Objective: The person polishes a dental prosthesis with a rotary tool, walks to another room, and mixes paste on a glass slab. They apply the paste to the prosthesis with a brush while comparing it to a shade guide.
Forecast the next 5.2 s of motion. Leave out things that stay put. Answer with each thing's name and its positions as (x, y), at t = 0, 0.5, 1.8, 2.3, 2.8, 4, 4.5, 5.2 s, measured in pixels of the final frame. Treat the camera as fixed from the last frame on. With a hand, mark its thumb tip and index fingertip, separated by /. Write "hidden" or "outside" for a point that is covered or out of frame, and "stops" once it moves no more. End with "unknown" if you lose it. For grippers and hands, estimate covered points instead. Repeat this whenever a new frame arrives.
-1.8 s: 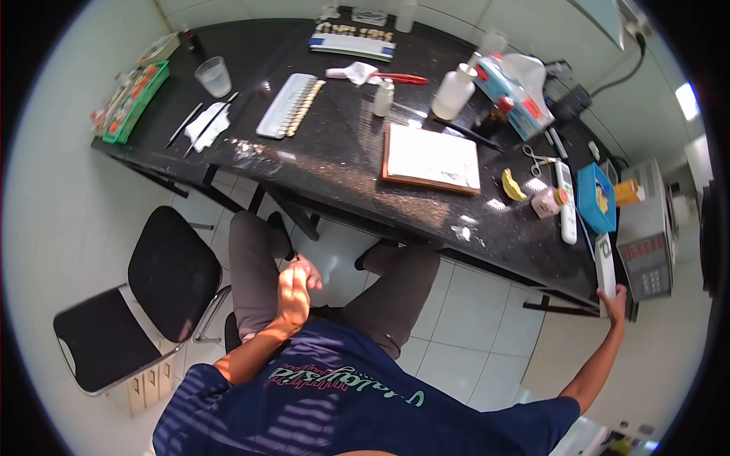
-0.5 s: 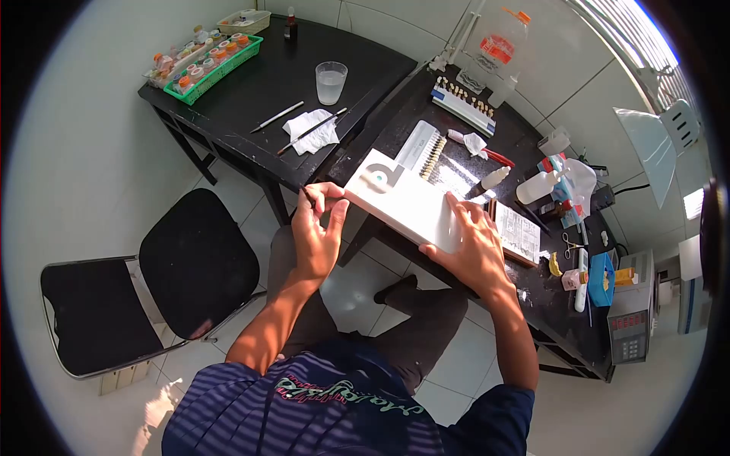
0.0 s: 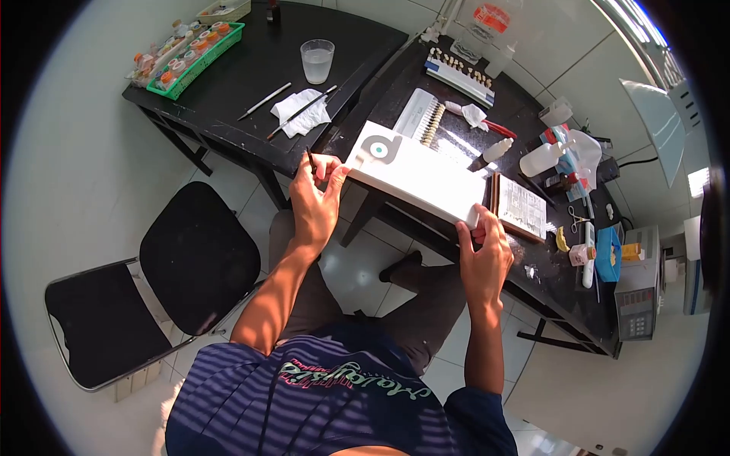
white hinged brush box: (415, 177) (420, 178) (404, 151) stops
short black brush tip: (310, 160) (302, 134) (361, 163) (448, 163) (444, 90) (292, 95) (300, 97) (363, 94)
left hand: (343, 162)/(329, 171) (341, 139)/(328, 154) (360, 164)/(367, 177) (348, 178)/(334, 153) (304, 233)/(291, 211) unknown
right hand: (459, 223)/(479, 204) (482, 207)/(493, 192) (381, 165)/(379, 153) (452, 172)/(454, 161) (460, 92)/(454, 79) (301, 83)/(303, 82) (312, 86)/(312, 84) (375, 93)/(376, 83)

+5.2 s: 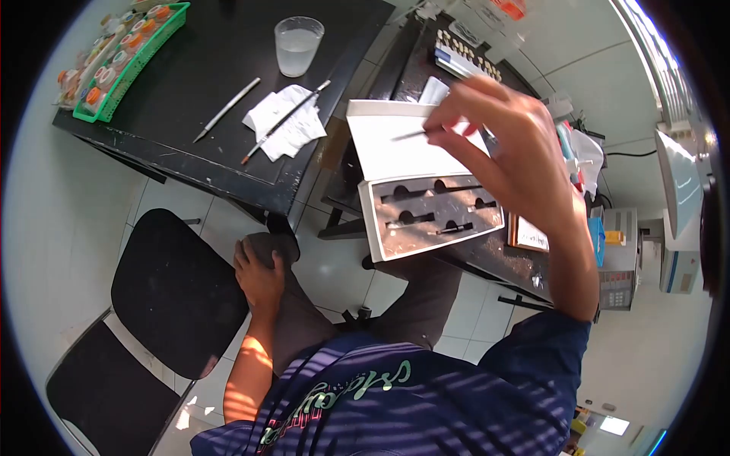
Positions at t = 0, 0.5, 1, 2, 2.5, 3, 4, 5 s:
short black brush tip: (415, 135) (485, 205) stops
dark long brush handle: (552, 203) (552, 203) (552, 203) (554, 196) (509, 340) (568, 326) (566, 302) (575, 264)
thin black brush tip: hidden hidden hidden hidden (531, 305) (596, 311) (590, 289) hidden
left hand: (274, 250)/(246, 235) (279, 248)/(251, 233) (281, 247)/(252, 233) (276, 256)/(248, 242) (473, 328)/(475, 321) (576, 319)/(582, 305) (586, 192)/(586, 190) (577, 316)/(578, 308)
right hand: (438, 138)/(442, 124) (500, 207)/(498, 198) (502, 216)/(499, 205) (564, 208)/(568, 208) (518, 328)/(532, 324) (583, 311)/(579, 306) (580, 283)/(573, 290) (583, 257)/(586, 252)

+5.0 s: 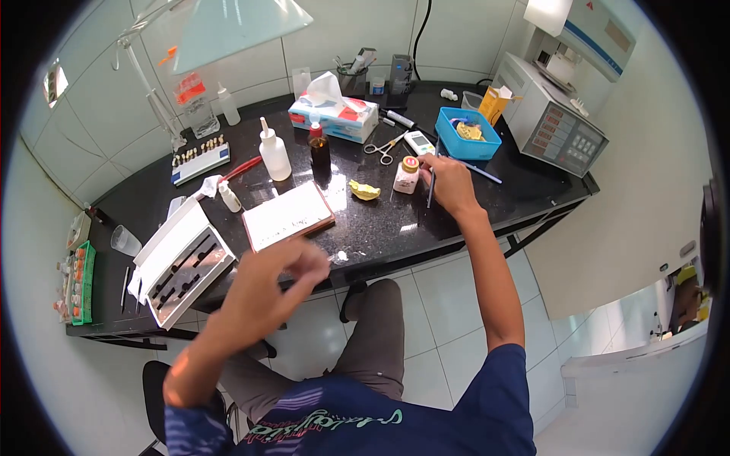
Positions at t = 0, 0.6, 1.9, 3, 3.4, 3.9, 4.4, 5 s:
dark long brush handle: (432, 182) (465, 135) (408, 350) (303, 360) (335, 283) (311, 116) (264, 262) (340, 296)
thin black brush tip: hidden hidden (355, 284) (273, 310) (307, 235) (269, 222) (240, 212) (323, 257)
small crumpled white tissue: (210, 186) (210, 186) (210, 186) (210, 186) (210, 186) (210, 186) (212, 187) (240, 250)
left hand: (320, 270)/(320, 258) (277, 322)/(273, 316) (285, 289)/(290, 283) (214, 314)/(218, 306) (202, 318)/(209, 313) (207, 344)/(210, 342) (200, 183)/(203, 180) (228, 268)/(225, 256)
right hand: (426, 167)/(425, 158) (453, 120)/(451, 115) (373, 313)/(373, 281) (287, 325)/(291, 313) (324, 240)/(324, 233) (282, 82)/(284, 79) (261, 231)/(258, 226) (338, 281)/(337, 266)

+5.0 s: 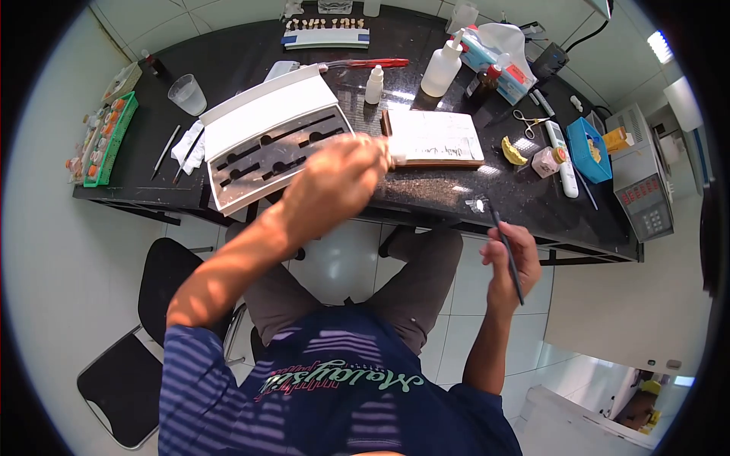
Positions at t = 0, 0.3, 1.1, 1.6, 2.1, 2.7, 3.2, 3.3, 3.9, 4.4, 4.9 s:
dark long brush handle: (509, 256) (477, 221) (479, 217) (458, 219) (463, 212) (456, 230) (461, 222) (471, 224) (515, 249) (485, 300) (483, 304)
thin black brush tip: (490, 205) (418, 190) (420, 196) (405, 195) (403, 196) (406, 202) (409, 201) (415, 201) (472, 215) (413, 249) (409, 254)
small crumpled white tissue: (394, 152) (392, 180) (394, 182) (396, 181) (396, 182) (396, 182) (394, 182) (393, 181) (379, 177) (371, 180) (371, 180)
left hand: (371, 167)/(377, 151) (360, 211)/(375, 194) (363, 218)/(369, 208) (361, 219)/(366, 210) (364, 220)/(367, 211) (363, 221)/(369, 210) (363, 220)/(367, 210) (363, 219)/(368, 208) (369, 196)/(371, 191) (354, 214)/(377, 208) (353, 221)/(375, 214)
right hand: (498, 237)/(501, 221) (447, 207)/(448, 196) (449, 201)/(446, 198) (437, 208)/(438, 202) (438, 204)/(441, 199) (435, 220)/(436, 212) (439, 212)/(442, 203) (450, 213)/(451, 206) (509, 237)/(501, 223) (458, 277)/(468, 259) (455, 280)/(464, 263)

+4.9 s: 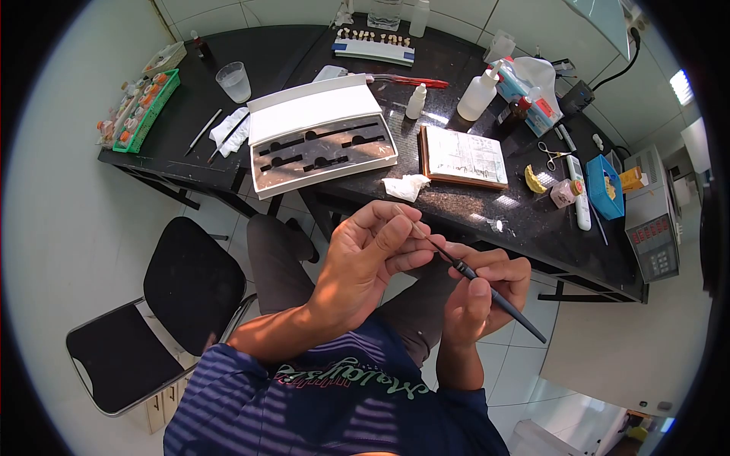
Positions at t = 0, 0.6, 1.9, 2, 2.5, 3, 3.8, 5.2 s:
dark long brush handle: (501, 301) (500, 305) (425, 278) (380, 254) (376, 258) (339, 252) (272, 222) (283, 143)
thin black brush tip: (440, 250) (440, 250) (381, 206) (377, 199) (390, 248) (416, 177) (277, 163) (278, 163)
left hand: (395, 213)/(413, 212) (399, 219)/(416, 217) (395, 233)/(414, 234) (372, 226)/(392, 233) (370, 252)/(381, 268) (332, 246)/(348, 259) (267, 219)/(283, 225) (238, 146)/(240, 132)
right hand: (479, 276)/(486, 264) (477, 279)/(485, 266) (423, 263)/(433, 252) (440, 258)/(441, 252) (375, 254)/(381, 248) (417, 179)/(419, 168) (293, 161)/(286, 150) (304, 142)/(292, 139)

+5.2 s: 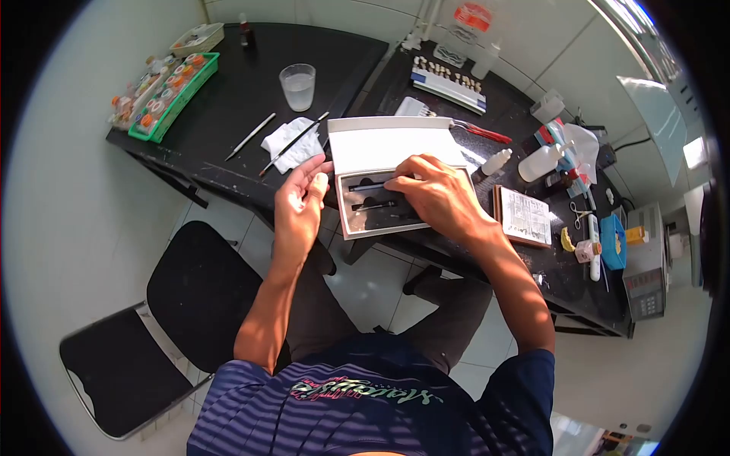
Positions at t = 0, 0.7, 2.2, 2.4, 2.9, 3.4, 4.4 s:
pink powder jar with gold lid: (586, 251) (586, 251) (586, 251) (588, 250) (551, 320) (519, 337) (509, 315)
thin light blue spatula: (604, 274) (604, 274) (604, 274) (604, 274) (604, 274) (605, 269) (580, 295)
left hand: (324, 174)/(321, 155) (314, 174)/(329, 167) (444, 311)/(446, 309) (480, 317)/(493, 309) (561, 334)/(569, 295) (538, 354)/(543, 323) (523, 324)/(519, 301)
right hand: (407, 189)/(395, 183) (476, 295)/(475, 281) (604, 271)/(601, 272) (597, 247)/(601, 245) (572, 320)/(577, 301) (616, 284)/(615, 277) (592, 299)/(591, 293)

